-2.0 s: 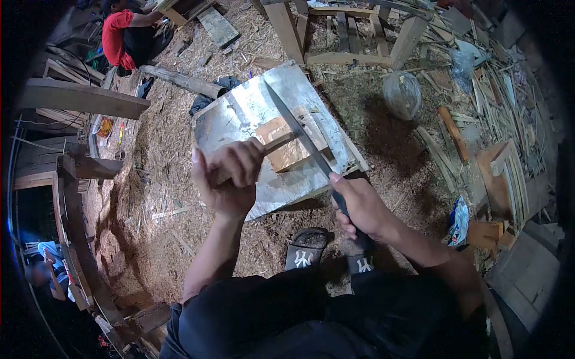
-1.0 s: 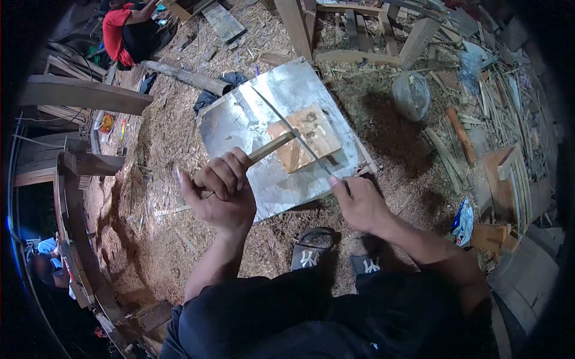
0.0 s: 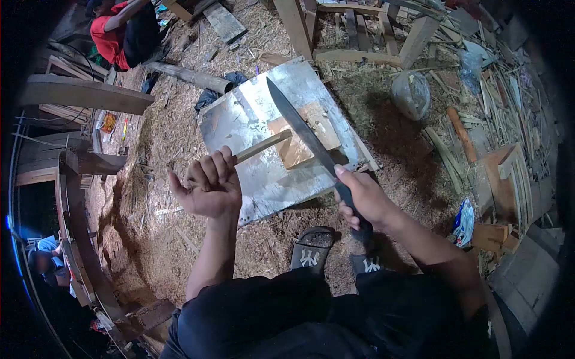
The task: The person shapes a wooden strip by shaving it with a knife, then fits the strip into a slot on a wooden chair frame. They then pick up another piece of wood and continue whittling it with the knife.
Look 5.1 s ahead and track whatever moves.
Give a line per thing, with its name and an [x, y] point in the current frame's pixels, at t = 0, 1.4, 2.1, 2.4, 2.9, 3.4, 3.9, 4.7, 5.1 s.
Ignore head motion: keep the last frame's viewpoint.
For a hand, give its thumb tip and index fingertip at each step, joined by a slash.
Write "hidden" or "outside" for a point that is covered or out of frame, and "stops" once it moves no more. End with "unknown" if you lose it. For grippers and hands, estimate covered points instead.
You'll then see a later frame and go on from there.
thin curved wooden strip: [247, 153] [273, 157] [275, 156] [274, 156] [273, 156] [274, 156] [276, 159] [280, 149] [282, 146]
long knife with black handle: [322, 154] [315, 146] [321, 121] [316, 135] [324, 116] [324, 149] [303, 142] [312, 137] [314, 137]
left hand: [167, 169]/[204, 188] [205, 171]/[239, 197] [209, 171]/[240, 195] [207, 172]/[239, 197] [210, 171]/[240, 193] [211, 173]/[241, 195] [211, 173]/[240, 195] [215, 151]/[242, 179] [212, 145]/[244, 174]
right hand: [338, 168]/[344, 199] [328, 169]/[334, 183] [333, 164]/[338, 179] [333, 164]/[340, 181] [334, 160]/[338, 180] [333, 171]/[334, 184] [320, 172]/[333, 194] [329, 166]/[339, 190] [332, 164]/[340, 190]

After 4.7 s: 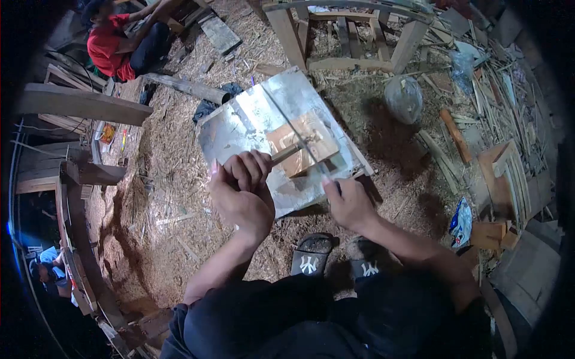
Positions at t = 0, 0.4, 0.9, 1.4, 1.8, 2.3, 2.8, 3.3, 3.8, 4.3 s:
thin curved wooden strip: [275, 159] [276, 156] [271, 160] [255, 159] [261, 158] [282, 158] [290, 149] [283, 148] [283, 150] [259, 153]
long knife with black handle: [305, 146] [306, 147] [311, 141] [372, 129] [377, 141] [369, 124] stops
left hand: [213, 162]/[240, 188] [211, 157]/[242, 183] [209, 162]/[236, 188] [191, 160]/[207, 183] [200, 151]/[209, 175] [219, 145]/[224, 164] [227, 137]/[245, 139] [220, 134]/[244, 143] [215, 136]/[243, 148] [186, 145]/[210, 163]
right hand: [323, 173]/[333, 196] [325, 171]/[335, 195] [323, 170]/[333, 196] [374, 148]/[381, 159] [382, 160]/[389, 157] [328, 163]/[323, 151] [342, 143]/[340, 151] [338, 142]/[333, 144] [339, 143]/[335, 146] [355, 144]/[352, 148]

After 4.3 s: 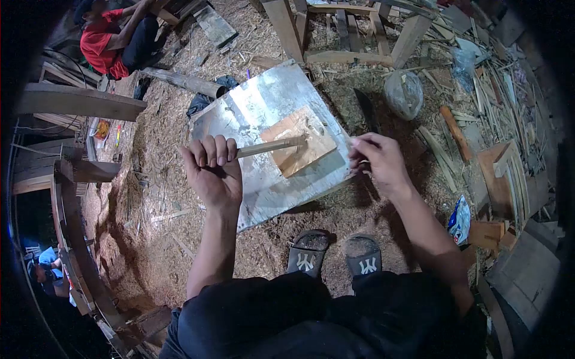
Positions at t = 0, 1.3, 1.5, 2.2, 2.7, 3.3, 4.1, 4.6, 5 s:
thin curved wooden strip: [253, 150] [275, 170] [272, 170] [273, 169] [272, 167] [274, 166] [278, 161] stops
long knife with black handle: [370, 118] [308, 146] [313, 131] [321, 130] [326, 123] [311, 148] [312, 144] [317, 137] [307, 147]
left hand: [177, 143]/[202, 162] [227, 208]/[237, 218] [224, 205]/[235, 217] [230, 202]/[236, 216] [228, 200]/[234, 214] [236, 200]/[234, 212] [225, 171]/[237, 205] [214, 163]/[232, 199] [216, 169]/[234, 201]
right hand: [355, 141]/[351, 145] [329, 185]/[336, 198] [332, 187]/[337, 197] [334, 181]/[339, 197] [339, 186]/[337, 199] [329, 183]/[337, 202] [329, 179]/[339, 196] [328, 171]/[337, 197] [321, 180]/[329, 198]

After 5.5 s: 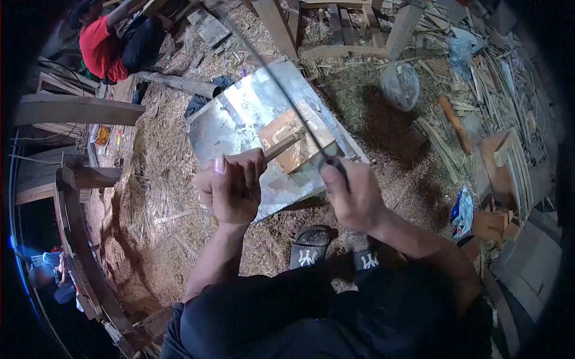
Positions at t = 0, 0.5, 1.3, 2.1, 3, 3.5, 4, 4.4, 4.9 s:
thin curved wooden strip: [270, 153] [271, 152] [273, 153] [274, 152] [275, 154] [266, 160] [259, 162] [276, 153] [308, 144]
long knife with black handle: [301, 118] [309, 112] [303, 122] [310, 126] [312, 138] [330, 140] [387, 136] stops
left hand: [217, 159]/[233, 194] [220, 159]/[236, 195] [222, 156]/[238, 194] [220, 155]/[239, 192] [217, 160]/[236, 193] [195, 169]/[219, 197] [168, 152]/[191, 185] [189, 136]/[203, 169] [241, 115]/[252, 124]
right hand: [324, 171]/[331, 192] [318, 170]/[329, 188] [320, 172]/[336, 186] [328, 172]/[338, 186] [333, 173]/[347, 194] [344, 169]/[354, 186] [392, 157]/[401, 156] [339, 167]/[335, 141] [371, 153]/[365, 158]

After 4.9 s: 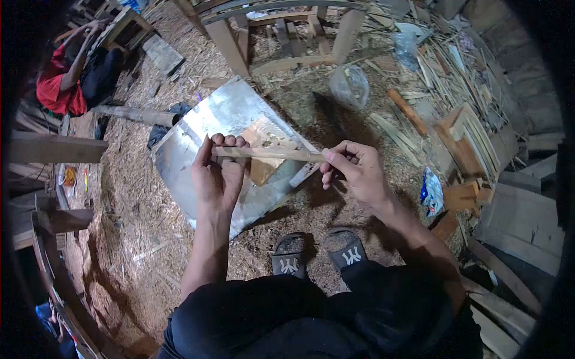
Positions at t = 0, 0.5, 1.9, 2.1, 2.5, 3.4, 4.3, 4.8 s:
thin curved wooden strip: [270, 153] [347, 142] [481, 167] [483, 168] [482, 168] [479, 174] [428, 184] [442, 176]
left hand: [205, 135]/[216, 142] [287, 120]/[295, 120] [469, 134]/[465, 132] [472, 138]/[469, 135] [468, 141]/[467, 133] [465, 141]/[468, 135] [445, 121]/[445, 116] [439, 121]/[435, 118]
right hand: [328, 151]/[324, 157] [400, 152]/[393, 149] [492, 196]/[495, 195] [493, 197]/[497, 197] [492, 198]/[496, 193] [486, 199]/[498, 193] [424, 195]/[427, 197] [446, 198]/[444, 199]

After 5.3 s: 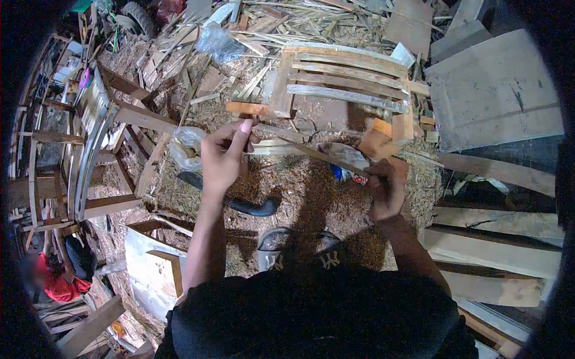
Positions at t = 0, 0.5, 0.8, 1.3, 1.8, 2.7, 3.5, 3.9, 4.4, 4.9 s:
thin curved wooden strip: [313, 153] [320, 146] [326, 141] [348, 113] [349, 107] [259, 154] [254, 139] stops
pale curved wooden slat: [254, 82] [254, 82] [254, 82] [254, 82] [254, 82] [254, 82] [254, 82] [255, 84] [245, 82] [221, 108]
left hand: [251, 123]/[254, 123] [266, 131]/[272, 131] [268, 125]/[270, 115] [286, 100]/[283, 96] [292, 97]/[288, 95] [223, 152]/[222, 151] [222, 105]/[221, 104] [243, 93]/[237, 93] [225, 94]/[223, 94] [180, 117]/[182, 117]
right hand: [376, 173]/[372, 169] [374, 168]/[370, 161] [378, 163]/[380, 152] [399, 133]/[409, 121] [402, 126]/[406, 115] [298, 157]/[301, 153] [290, 110]/[289, 104] [271, 99]/[269, 92] [272, 100]/[272, 91] [255, 99]/[258, 94]

